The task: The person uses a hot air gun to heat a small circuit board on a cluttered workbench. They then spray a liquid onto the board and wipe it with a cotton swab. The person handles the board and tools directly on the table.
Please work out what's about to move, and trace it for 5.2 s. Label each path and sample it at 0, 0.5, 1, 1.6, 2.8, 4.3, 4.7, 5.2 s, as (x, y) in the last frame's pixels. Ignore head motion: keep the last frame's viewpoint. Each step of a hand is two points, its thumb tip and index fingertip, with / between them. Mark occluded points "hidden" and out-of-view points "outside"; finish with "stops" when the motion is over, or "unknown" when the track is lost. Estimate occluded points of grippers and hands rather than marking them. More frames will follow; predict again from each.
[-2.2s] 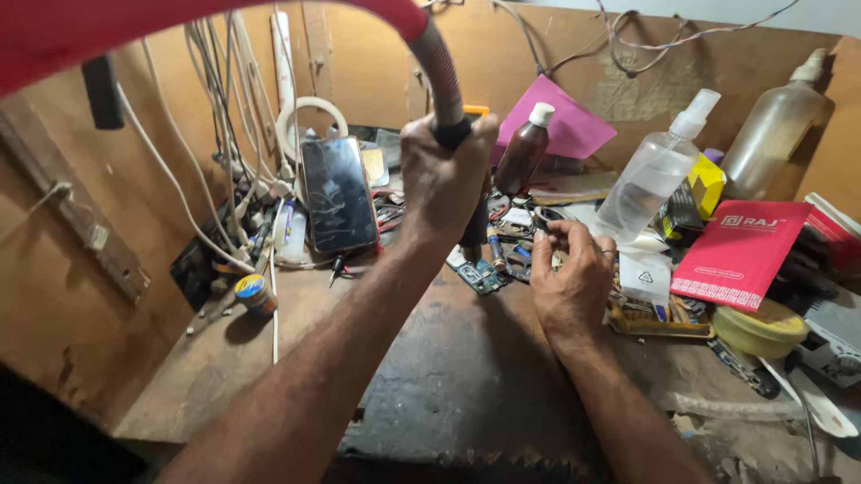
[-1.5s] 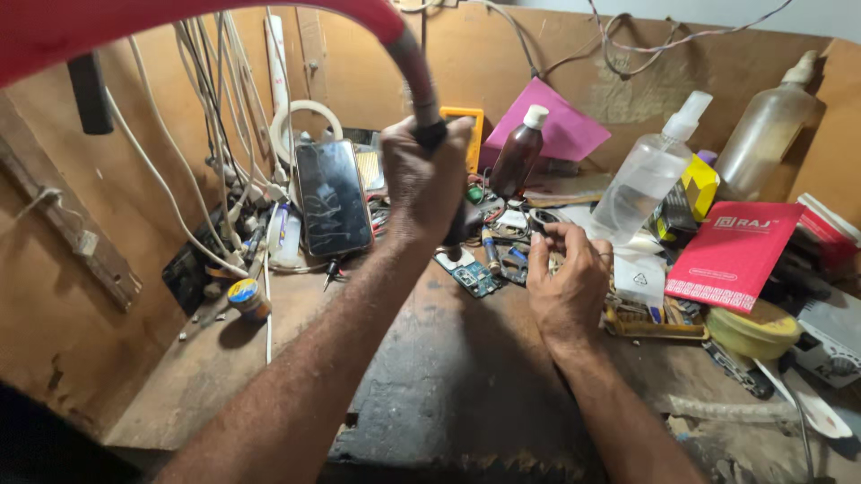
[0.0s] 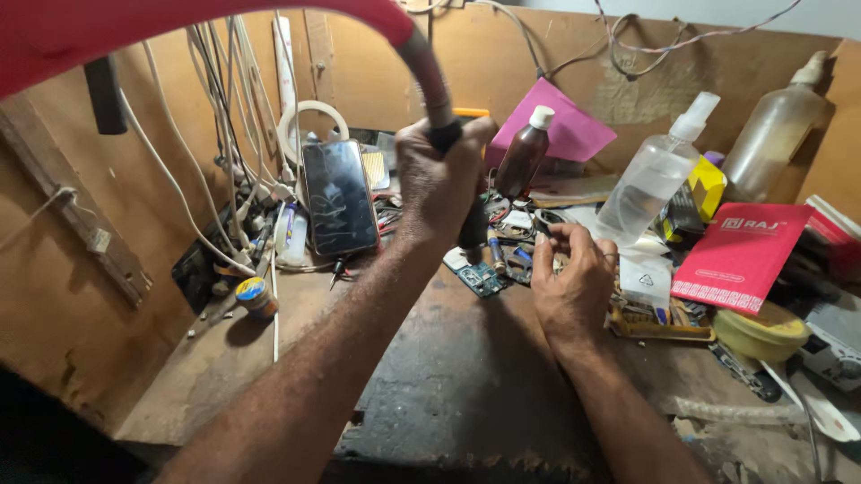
black hot air gun with red hose: (457, 176) (455, 184) (435, 177) (440, 177) (451, 168) (454, 169) (431, 176) (445, 175)
left hand: (477, 129)/(479, 144) (487, 128)/(479, 162) (468, 117)/(468, 155) (473, 121)/(469, 153) (471, 116)/(470, 144) (478, 122)/(477, 151) (466, 117)/(460, 150) (468, 124)/(469, 154)

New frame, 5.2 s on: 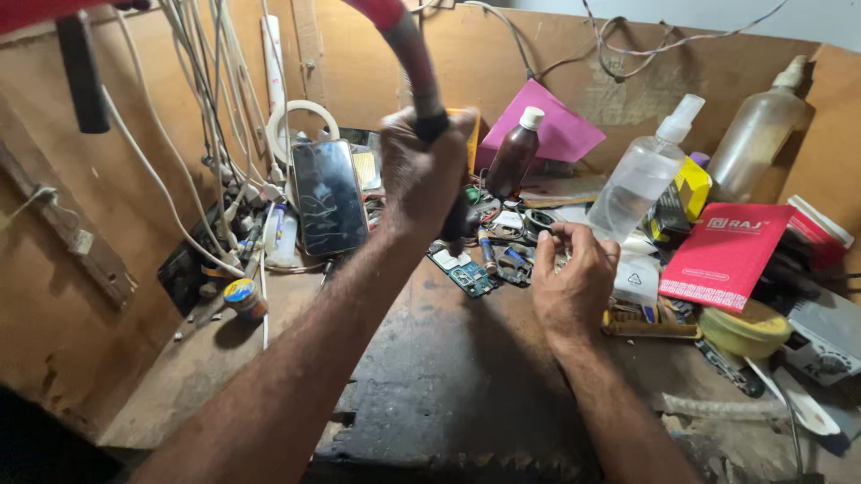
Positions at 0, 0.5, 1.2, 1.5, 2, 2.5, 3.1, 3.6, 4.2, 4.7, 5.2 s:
left hand: (465, 115)/(466, 146) (460, 123)/(463, 146) (475, 115)/(481, 139) (482, 120)/(479, 147) (470, 114)/(467, 148) (466, 115)/(470, 137) (466, 111)/(463, 144) (461, 118)/(456, 148) (466, 118)/(464, 152) (466, 121)/(461, 150) (475, 122)/(469, 153)

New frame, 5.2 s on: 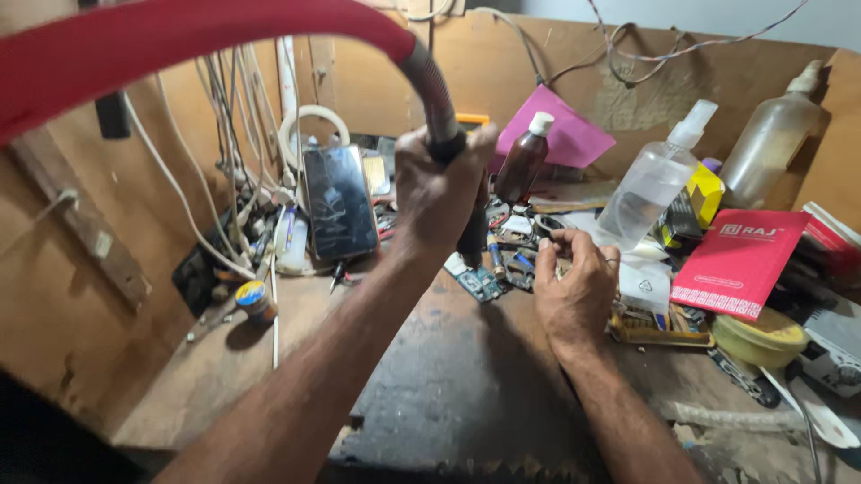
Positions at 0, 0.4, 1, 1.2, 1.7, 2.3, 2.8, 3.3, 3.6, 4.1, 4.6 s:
black hot air gun with red hose: (457, 184) (440, 177) (436, 181) (449, 175) (453, 189) (452, 183) (454, 193) (437, 191) (440, 194) (431, 190) (432, 178)
left hand: (481, 132)/(475, 162) (474, 130)/(472, 160) (473, 128)/(470, 164) (471, 130)/(468, 162) (477, 132)/(469, 168) (473, 129)/(471, 159) (480, 132)/(471, 169) (471, 131)/(466, 165) (474, 134)/(469, 167) (469, 134)/(464, 169) (460, 131)/(457, 164)

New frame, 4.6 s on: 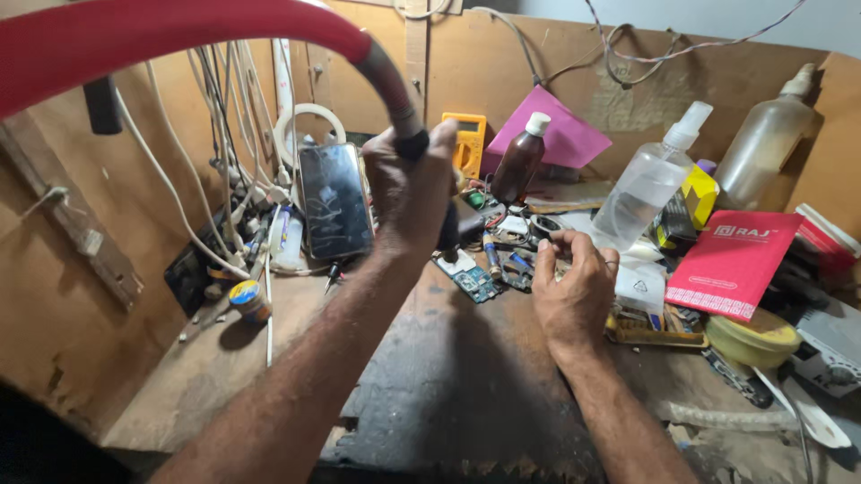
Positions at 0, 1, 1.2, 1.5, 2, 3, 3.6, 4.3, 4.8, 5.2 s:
black hot air gun with red hose: (428, 180) (448, 198) (431, 185) (427, 190) (435, 179) (430, 195) (448, 199) (430, 181) (443, 195) (424, 183)
left hand: (456, 133)/(453, 167) (479, 133)/(471, 171) (466, 128)/(463, 164) (458, 130)/(456, 164) (458, 129)/(457, 163) (460, 135)/(458, 166) (479, 137)/(471, 177) (453, 135)/(451, 167) (460, 139)/(456, 175) (455, 130)/(455, 168)

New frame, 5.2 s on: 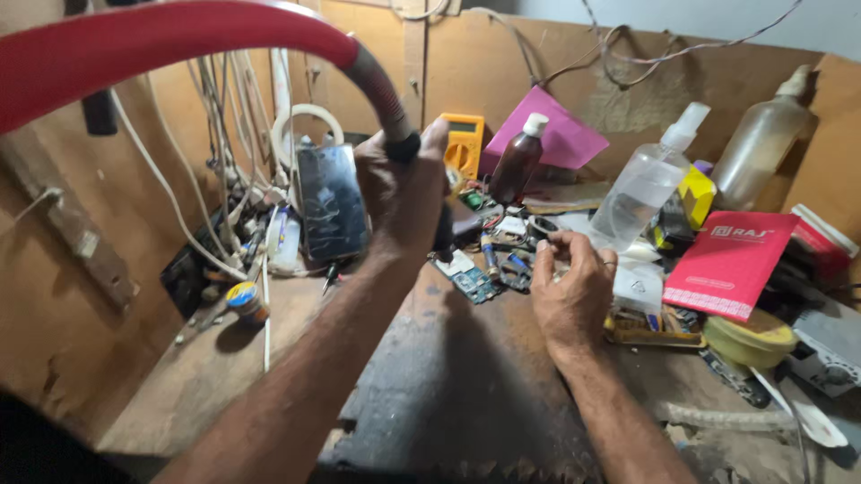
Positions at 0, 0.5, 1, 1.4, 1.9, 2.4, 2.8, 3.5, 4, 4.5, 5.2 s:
black hot air gun with red hose: (421, 183) (440, 182) (448, 194) (428, 185) (435, 188) (439, 184) (450, 202) (431, 180) (437, 182) (453, 192) (439, 196)
left hand: (452, 130)/(452, 168) (459, 134)/(456, 168) (471, 138)/(465, 174) (466, 137)/(465, 173) (467, 139)/(467, 167) (464, 136)/(464, 168) (486, 144)/(473, 183) (462, 133)/(460, 173) (467, 134)/(464, 171) (477, 137)/(475, 171) (471, 139)/(465, 177)

